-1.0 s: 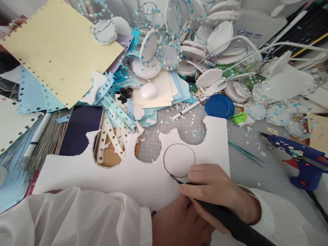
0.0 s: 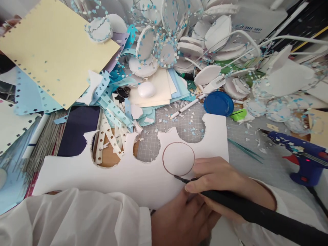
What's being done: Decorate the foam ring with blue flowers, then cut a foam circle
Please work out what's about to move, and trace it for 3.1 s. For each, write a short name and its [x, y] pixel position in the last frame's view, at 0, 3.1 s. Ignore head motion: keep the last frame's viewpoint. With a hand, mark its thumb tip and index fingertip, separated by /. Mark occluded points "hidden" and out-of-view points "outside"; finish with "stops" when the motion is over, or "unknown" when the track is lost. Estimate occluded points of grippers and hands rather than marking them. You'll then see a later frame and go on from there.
black utility knife: [249, 210] [240, 213]
left hand: [209, 224]/[221, 209] [207, 225]/[214, 207]
right hand: [202, 192]/[190, 197] [195, 182]/[192, 179]

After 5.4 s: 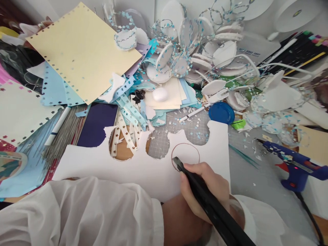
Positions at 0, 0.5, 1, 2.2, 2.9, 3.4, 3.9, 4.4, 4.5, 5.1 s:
black utility knife: [213, 207] [201, 207] [256, 196] [282, 204] [283, 206] [282, 191] [275, 174] [268, 184] [268, 184] [267, 191]
right hand: [182, 176]/[183, 171] [178, 178]/[181, 183] [207, 168]/[206, 167] [212, 160]/[216, 160] [214, 166]/[220, 169] [224, 163]/[228, 161] [225, 166]/[214, 155] [211, 179]/[210, 178] [209, 179]/[208, 178] [204, 182]/[205, 179]

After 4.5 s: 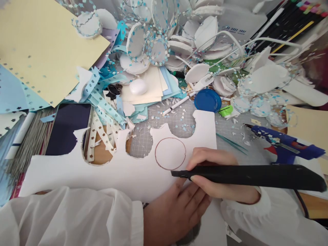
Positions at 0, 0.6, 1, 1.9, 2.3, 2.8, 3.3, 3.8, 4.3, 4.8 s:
black utility knife: [250, 176] [250, 183] [251, 169] [251, 176] [250, 176] [250, 170] [256, 156] [233, 137] [234, 137] [237, 132]
left hand: [195, 214]/[212, 198] [194, 215]/[212, 199] [197, 215]/[211, 198] [195, 214]/[211, 197] [196, 214]/[211, 197] [198, 216]/[211, 197] [200, 218]/[212, 198] stops
right hand: [192, 175]/[190, 174] [188, 179]/[188, 175] [194, 172]/[197, 170] [190, 174]/[191, 172] [188, 173]/[197, 170] [191, 171]/[201, 169] [199, 164]/[209, 160] [198, 157]/[197, 153] [192, 160]/[194, 154] [199, 152]/[199, 151]

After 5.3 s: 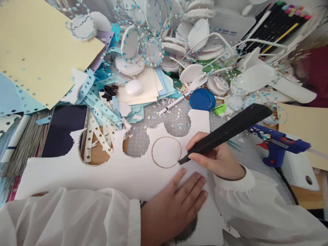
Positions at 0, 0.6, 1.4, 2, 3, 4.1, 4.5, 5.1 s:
black utility knife: [227, 131] [228, 133] [240, 135] [235, 138] [262, 145] [253, 171] [254, 183] [255, 177]
right hand: [188, 153]/[190, 151] [187, 155]/[189, 151] [194, 133]/[201, 139] [184, 131]/[196, 142] [206, 129]/[206, 134] [189, 140]/[190, 148] [192, 141]/[196, 153] [194, 140]/[200, 153]

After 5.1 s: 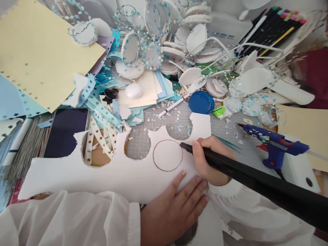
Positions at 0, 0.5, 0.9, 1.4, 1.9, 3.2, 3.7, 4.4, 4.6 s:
black utility knife: [254, 180] [256, 178] [254, 180] [255, 171] [259, 163] [260, 171] [256, 171] [249, 177] [251, 173]
right hand: [194, 142]/[199, 155] [197, 142]/[202, 155] [193, 143]/[199, 156] [194, 144]/[203, 159] [198, 142]/[205, 157] [195, 142]/[199, 150] [190, 142]/[193, 147] [188, 144]/[192, 152] [190, 143]/[196, 153]

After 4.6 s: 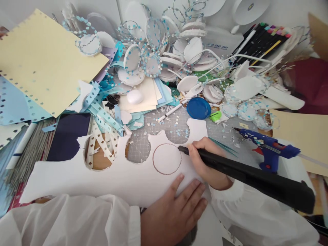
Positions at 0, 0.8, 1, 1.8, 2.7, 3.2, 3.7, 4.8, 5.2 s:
black utility knife: [246, 175] [246, 176] [251, 177] [236, 160] [234, 154] [225, 146] [218, 137] [221, 132] [216, 137]
right hand: [189, 146]/[195, 156] [190, 145]/[197, 157] [191, 146]/[199, 159] [187, 144]/[187, 145] [185, 146]/[186, 147] [183, 143]/[179, 139] [179, 136]/[181, 131] [184, 134]/[195, 133] [180, 135]/[186, 132]

